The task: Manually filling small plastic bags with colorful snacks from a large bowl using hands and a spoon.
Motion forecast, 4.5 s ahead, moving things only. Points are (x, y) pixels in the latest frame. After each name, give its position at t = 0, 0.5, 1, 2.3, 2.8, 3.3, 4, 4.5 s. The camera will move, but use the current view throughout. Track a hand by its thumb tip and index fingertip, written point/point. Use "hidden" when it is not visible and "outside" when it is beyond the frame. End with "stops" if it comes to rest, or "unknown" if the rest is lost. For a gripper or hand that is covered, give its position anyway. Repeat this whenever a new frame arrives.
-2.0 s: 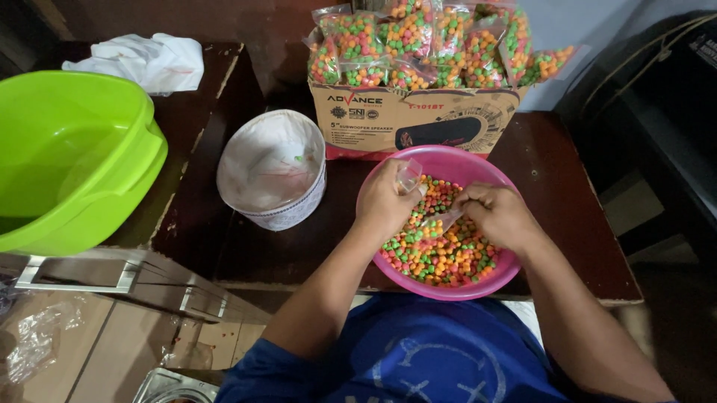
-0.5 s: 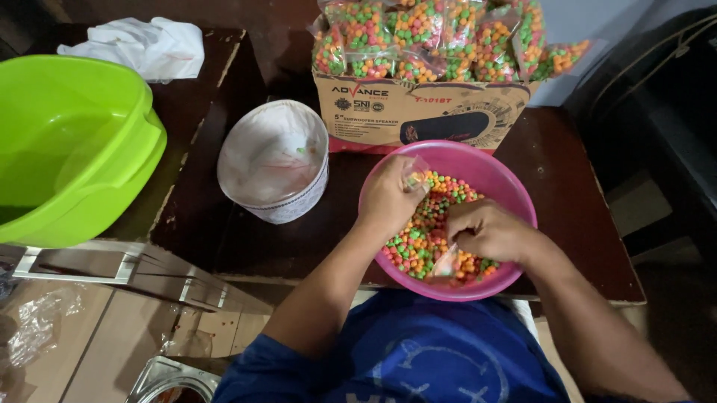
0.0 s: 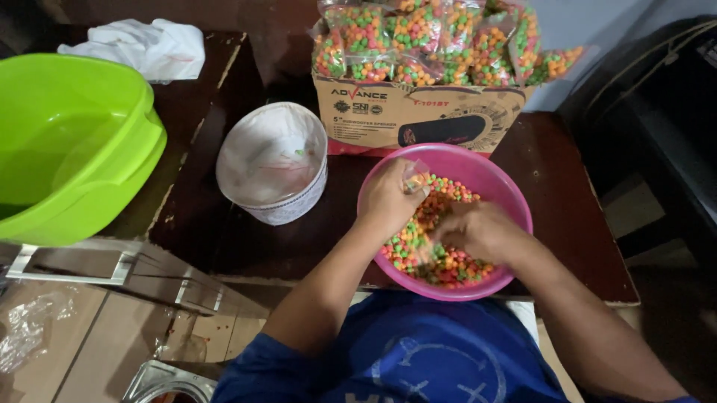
small clear plastic bag: (416, 179) (413, 181) (415, 179) (416, 179) (421, 189) (427, 205) (419, 186) (419, 183)
translucent plastic spoon: (427, 249) (433, 214) (455, 201) (442, 220) (464, 196) (449, 198) (470, 178) (445, 233)
left hand: (429, 196)/(416, 171) (426, 198)/(414, 175) (429, 195)/(416, 173) (428, 196)/(415, 176) (426, 201)/(417, 184) (430, 224)/(427, 201) (429, 203)/(419, 181) (431, 200)/(419, 176)
right hand: (438, 242)/(430, 241) (449, 212)/(441, 211) (473, 198)/(472, 195) (457, 215)/(448, 209) (493, 192)/(479, 191) (472, 200)/(459, 197) (497, 186)/(491, 179) (452, 232)/(442, 232)

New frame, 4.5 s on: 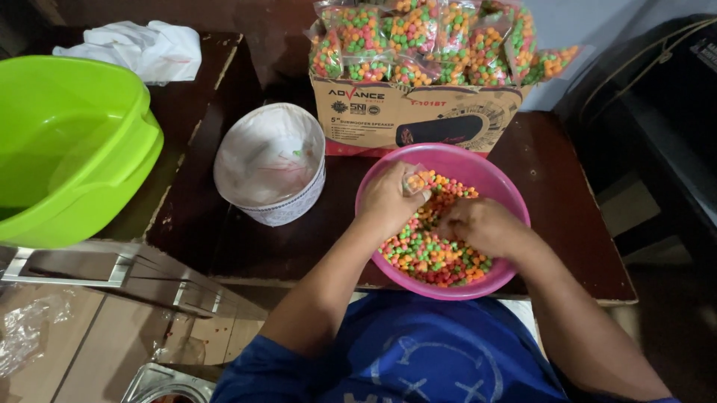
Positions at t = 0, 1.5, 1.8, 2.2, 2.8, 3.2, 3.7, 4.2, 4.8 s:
small clear plastic bag: (417, 181) (425, 205) (425, 206) (426, 206) (425, 204) (416, 181) (412, 178) (419, 192) (425, 206)
translucent plastic spoon: (444, 232) (449, 191) (442, 197) (444, 195) (445, 196) (468, 177) (440, 221) (461, 201) (443, 196)
left hand: (430, 198)/(417, 175) (434, 224)/(429, 196) (435, 225)/(429, 200) (435, 221)/(433, 193) (438, 223)/(431, 203) (432, 199)/(418, 175) (426, 198)/(414, 172) (425, 207)/(419, 190) (428, 219)/(424, 198)
right hand: (450, 231)/(441, 230) (484, 191)/(470, 193) (470, 195)/(459, 201) (476, 196)/(461, 198) (477, 204)/(469, 207) (493, 184)/(494, 183) (459, 216)/(449, 210) (489, 193)/(477, 195) (466, 198)/(462, 204)

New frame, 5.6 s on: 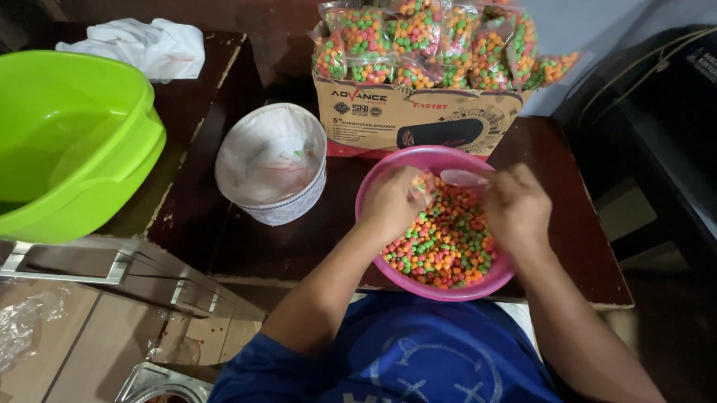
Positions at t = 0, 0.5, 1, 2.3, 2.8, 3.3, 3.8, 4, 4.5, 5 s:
small clear plastic bag: (420, 188) (414, 180) (419, 183) (429, 208) (416, 182) (412, 177) (420, 194) (425, 201) (425, 198) (429, 206)
translucent plastic spoon: (464, 179) (442, 232) (458, 215) (444, 198) (461, 182) (443, 227) (465, 199) (464, 196) (472, 183) hidden
left hand: (428, 205)/(424, 182) (426, 198)/(413, 173) (429, 206)/(420, 180) (435, 230)/(426, 212) (431, 205)/(421, 181) (428, 198)/(415, 175) (426, 213)/(420, 191) (430, 220)/(428, 197) (434, 219)/(432, 193) (428, 223)/(436, 190)
right hand: (493, 187)/(489, 186) (448, 232)/(436, 229) (476, 203)/(462, 204) (471, 201)/(462, 206) (488, 188)/(480, 186) (456, 219)/(447, 219) (497, 194)/(483, 192) (491, 191)/(481, 189) (502, 185)/(492, 180) (456, 207)/(454, 184)

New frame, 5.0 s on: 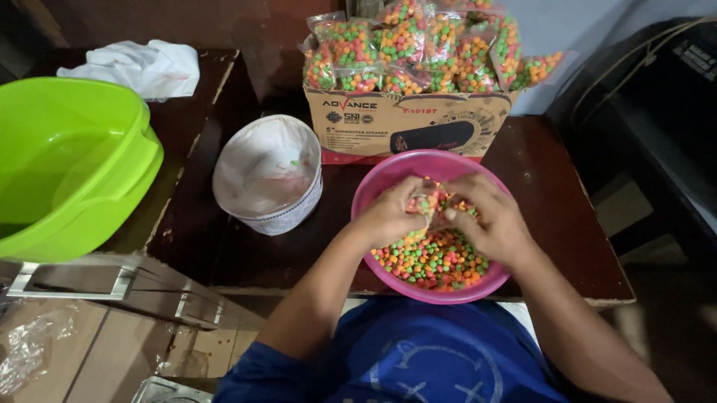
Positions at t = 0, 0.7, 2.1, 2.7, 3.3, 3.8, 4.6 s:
small clear plastic bag: (422, 209) (430, 204) (430, 226) (426, 225) stops
left hand: (422, 226)/(429, 193) (436, 233)/(436, 196) (445, 227)/(443, 212) (429, 224)/(430, 214) (428, 220)/(425, 211) (432, 226)/(422, 221) (420, 217)/(421, 218)
right hand: (449, 209)/(445, 187) (454, 208)/(467, 168) (443, 222)/(443, 222) (438, 230)/(436, 220) (439, 228)/(442, 221) (440, 222)/(438, 221) (436, 223)/(435, 216)

